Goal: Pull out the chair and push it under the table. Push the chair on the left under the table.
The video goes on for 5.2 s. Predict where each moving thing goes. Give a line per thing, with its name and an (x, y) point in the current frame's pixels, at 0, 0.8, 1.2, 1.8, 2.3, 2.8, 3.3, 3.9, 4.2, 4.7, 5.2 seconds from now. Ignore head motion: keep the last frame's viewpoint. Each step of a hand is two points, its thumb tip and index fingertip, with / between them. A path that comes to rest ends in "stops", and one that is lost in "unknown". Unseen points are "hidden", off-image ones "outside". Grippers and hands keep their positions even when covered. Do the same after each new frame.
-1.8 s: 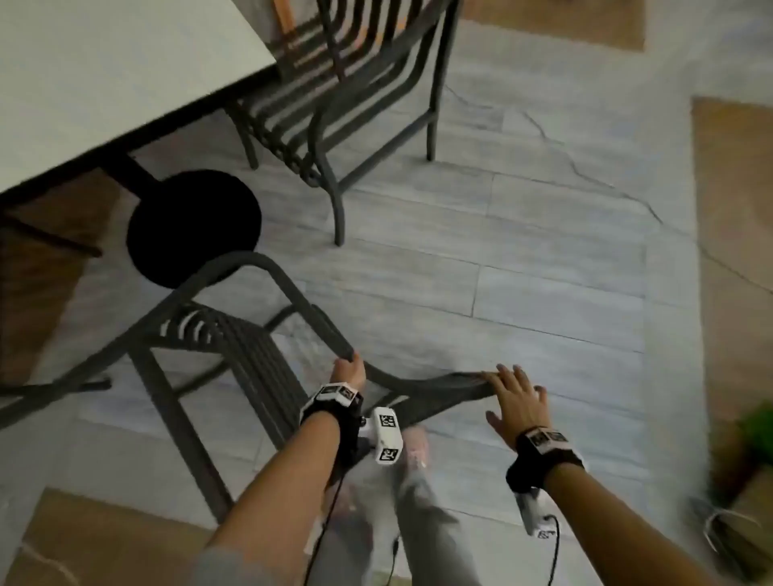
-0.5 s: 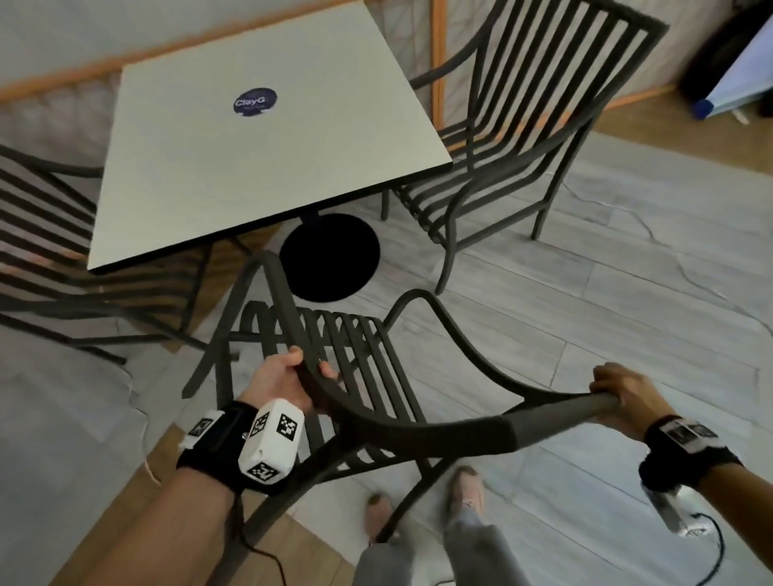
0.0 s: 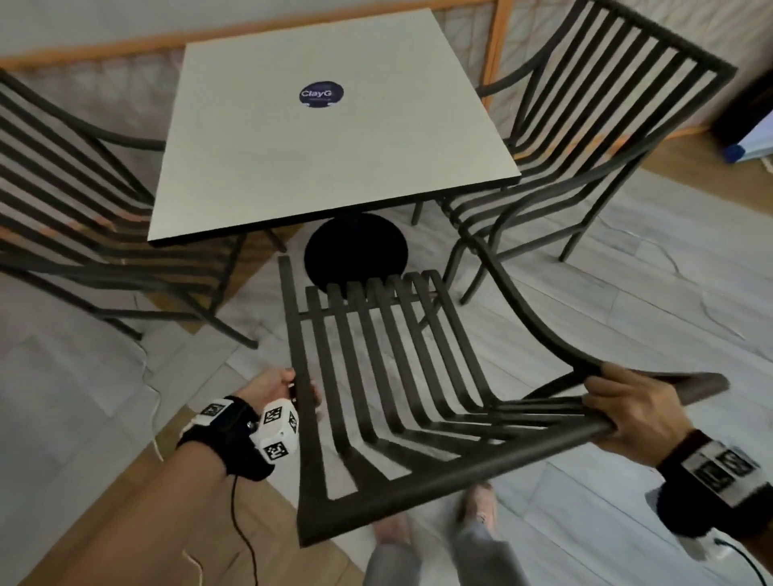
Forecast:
dark slatted armchair: (411, 399) (391, 413) (379, 394) (356, 311) (355, 286) (344, 292) (366, 321) stops
dark slatted armchair: (103, 236) (103, 236) (103, 236) (103, 236) (103, 236) (103, 236) (103, 236) (106, 239) (115, 231) (127, 219) (132, 223)
left hand: (292, 377)/(308, 380) (270, 389)/(263, 399) (273, 361)/(261, 364) (301, 382)/(300, 365) (249, 327)/(262, 337) (199, 333)/(215, 319) (71, 319)/(91, 309) (35, 281)/(46, 256) (38, 277)/(55, 257) (45, 262)/(62, 246) (45, 262)/(64, 246)
right hand: (594, 421)/(596, 418) (445, 493)/(446, 488) (425, 473)/(434, 466) (393, 343)/(407, 339) (378, 312)/(393, 306) (286, 319)/(299, 311) (62, 248)/(68, 249) (80, 283)/(81, 264) (109, 275)/(108, 263) (158, 247)/(159, 238) (159, 252)/(162, 246)

